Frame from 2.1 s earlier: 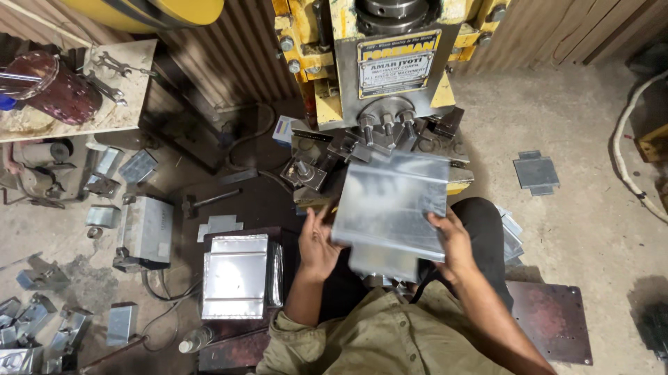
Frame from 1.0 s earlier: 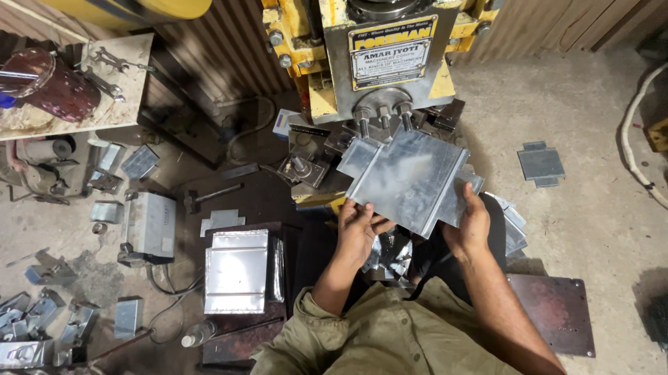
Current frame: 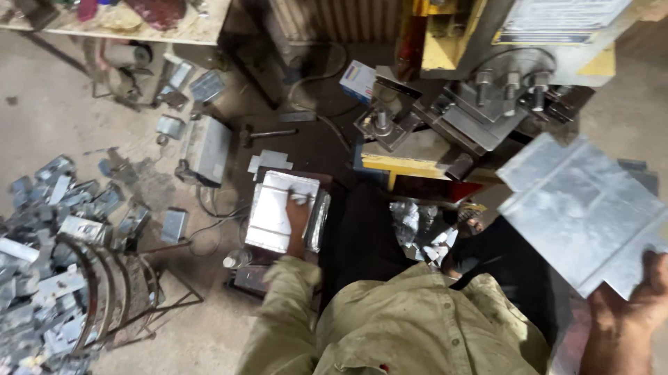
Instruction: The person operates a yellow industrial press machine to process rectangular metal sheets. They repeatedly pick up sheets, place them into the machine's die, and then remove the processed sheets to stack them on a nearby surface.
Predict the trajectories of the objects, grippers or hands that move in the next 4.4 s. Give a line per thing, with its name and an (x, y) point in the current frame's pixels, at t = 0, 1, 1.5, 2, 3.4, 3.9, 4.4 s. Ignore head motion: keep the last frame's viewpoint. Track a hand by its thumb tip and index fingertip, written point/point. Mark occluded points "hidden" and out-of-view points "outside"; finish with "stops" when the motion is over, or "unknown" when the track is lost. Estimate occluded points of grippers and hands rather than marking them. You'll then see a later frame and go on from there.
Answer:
ribbed metal sheet: (590, 214) (656, 249) stops
ribbed metal sheet: (282, 214) (282, 214) (313, 213) (312, 188) (477, 171) (477, 175) (482, 216)
left hand: (318, 181)/(295, 174) (336, 212)/(283, 204) (298, 213)/(291, 210) (283, 185)/(281, 185) (422, 174)/(426, 163) (392, 165)/(398, 159) (413, 169)/(424, 168)
right hand: (664, 255)/(638, 230) (656, 279)/(640, 279) (615, 243)/(610, 238) (464, 236)/(454, 228) (508, 196)/(516, 185) (515, 197)/(525, 185) (561, 208)/(544, 200)

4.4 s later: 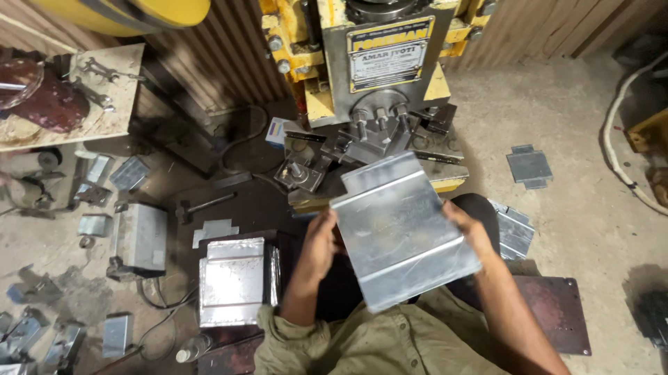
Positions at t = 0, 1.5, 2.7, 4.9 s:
ribbed metal sheet: (402, 231) (393, 215) (382, 198) (399, 183)
left hand: (327, 210)/(339, 205) (319, 213)/(329, 211) (351, 241)/(343, 220) unknown
right hand: (449, 206)/(440, 203) (458, 209)/(437, 209) (416, 222)/(411, 212) (470, 212)/(446, 204)

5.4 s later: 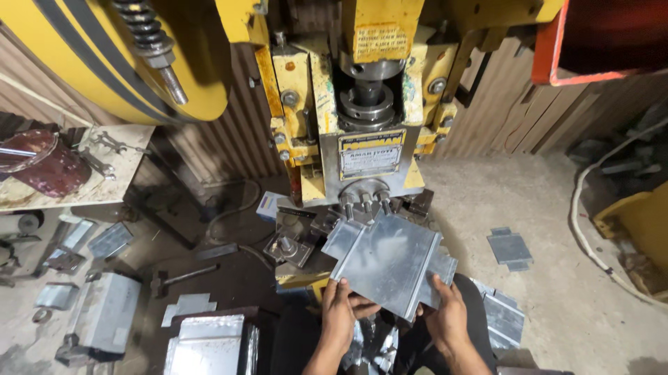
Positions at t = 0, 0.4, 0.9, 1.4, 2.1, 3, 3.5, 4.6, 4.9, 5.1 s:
ribbed metal sheet: (388, 264) (388, 267) (386, 265) (397, 287) (567, 275) (498, 322) stops
ribbed metal sheet: (207, 356) (207, 356) (207, 356) (207, 356) (207, 356) (225, 364) (348, 321) (375, 290) (371, 296) (380, 333)
left hand: (342, 278)/(351, 271) (345, 279)/(353, 270) (345, 277)/(354, 270) (338, 303)/(349, 294) (268, 347)/(236, 343) (205, 374)/(187, 373) (307, 313)/(295, 295) (300, 302)/(301, 292) (289, 290)/(296, 278) (310, 296)/(319, 288)
right hand: (437, 277)/(428, 272) (438, 278)/(431, 273) (436, 275)/(429, 270) (467, 297)/(460, 291) (615, 331)/(606, 310) (509, 319)/(505, 317) (378, 353)/(373, 334) (400, 297)/(405, 282) (402, 305)/(406, 288) (419, 310)/(409, 302)

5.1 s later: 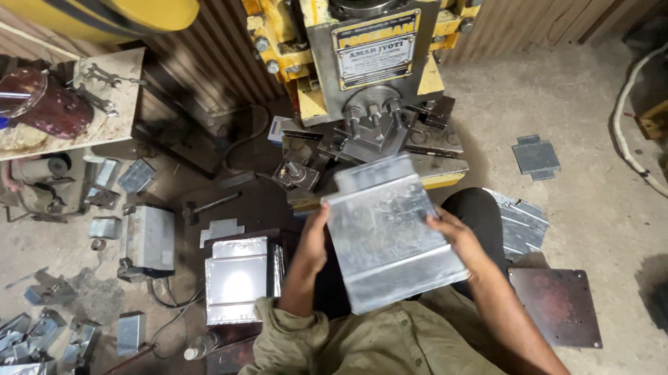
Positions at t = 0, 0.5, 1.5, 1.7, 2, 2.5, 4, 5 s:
ribbed metal sheet: (391, 234) (407, 190) (406, 194) (400, 211) (385, 202) (386, 185) (408, 179) (451, 194)
left hand: (322, 206)/(331, 198) (351, 211)/(359, 210) (325, 194)/(350, 190) (330, 220)/(341, 209) (357, 256)/(354, 234) (348, 225)/(354, 211) (361, 201)/(364, 189) (354, 231)/(371, 223)
right hand: (434, 214)/(424, 207) (452, 211)/(445, 203) (457, 205)/(450, 197) (477, 191)/(444, 200) (445, 223)/(425, 206) (417, 197)/(420, 181) (464, 184)/(453, 178) (518, 210)/(511, 202)

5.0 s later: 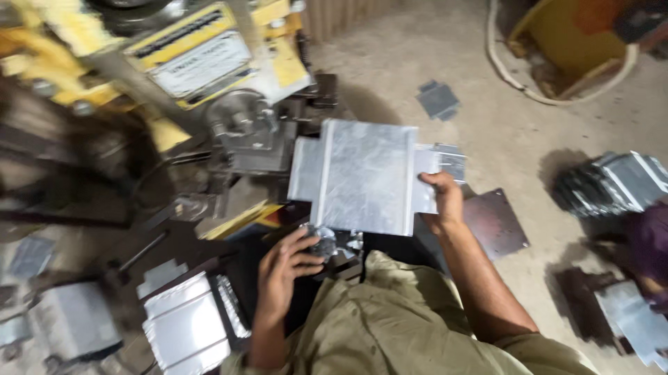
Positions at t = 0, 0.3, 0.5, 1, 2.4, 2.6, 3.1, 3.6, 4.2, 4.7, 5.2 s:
ribbed metal sheet: (365, 177) (490, 124) (470, 138) hidden (443, 179) stops
ribbed metal sheet: (186, 326) (186, 326) (186, 326) (186, 326) (188, 330) (194, 320) (191, 288) (325, 277) (305, 234) (280, 198) (278, 204)
left hand: (281, 246)/(299, 230) (287, 247)/(304, 235) (286, 241)/(300, 229) (217, 290)/(197, 293) (232, 321)/(222, 309) (200, 343)/(187, 329) (162, 325)/(149, 317) (286, 304)/(289, 306) (219, 276)/(223, 266) (218, 288)/(220, 277) (215, 276)/(214, 266)
right hand: (428, 172)/(422, 166) (524, 171)/(515, 153) (507, 181)/(503, 174) (441, 184)/(441, 175) (305, 269)/(299, 263) (305, 265)/(300, 264) (318, 251)/(315, 265) (395, 215)/(356, 246) (350, 235)/(349, 210) (326, 191)/(328, 174) (327, 191)/(330, 175)

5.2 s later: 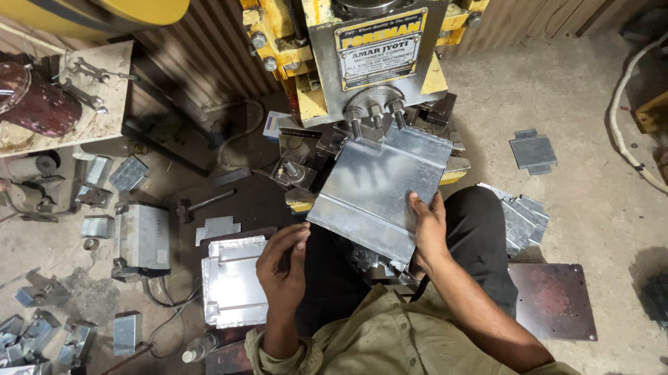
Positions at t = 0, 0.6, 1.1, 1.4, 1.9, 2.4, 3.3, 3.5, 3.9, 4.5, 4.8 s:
ribbed metal sheet: (380, 194) (379, 188) (405, 218) (411, 198) (412, 182) (407, 177) (394, 216) (390, 225) (389, 216) (386, 187) (388, 187)
left hand: (302, 241)/(305, 232) (292, 230)/(294, 223) (339, 222)/(344, 213) (355, 226)/(356, 213) (347, 201)/(357, 202) (345, 197)/(358, 198) (308, 217)/(327, 211) (321, 237)/(331, 233) (336, 258)/(343, 245) (338, 231)/(349, 217) (339, 228)/(351, 214)
right hand: (413, 196)/(418, 182) (412, 192)/(416, 179) (472, 183)/(444, 190) (466, 215)/(455, 207) (456, 195)/(452, 189) (451, 193)/(447, 187) (446, 192)/(434, 190) (463, 187)/(426, 193) (462, 244)/(421, 230) (412, 210)/(409, 201) (413, 208)/(411, 200)

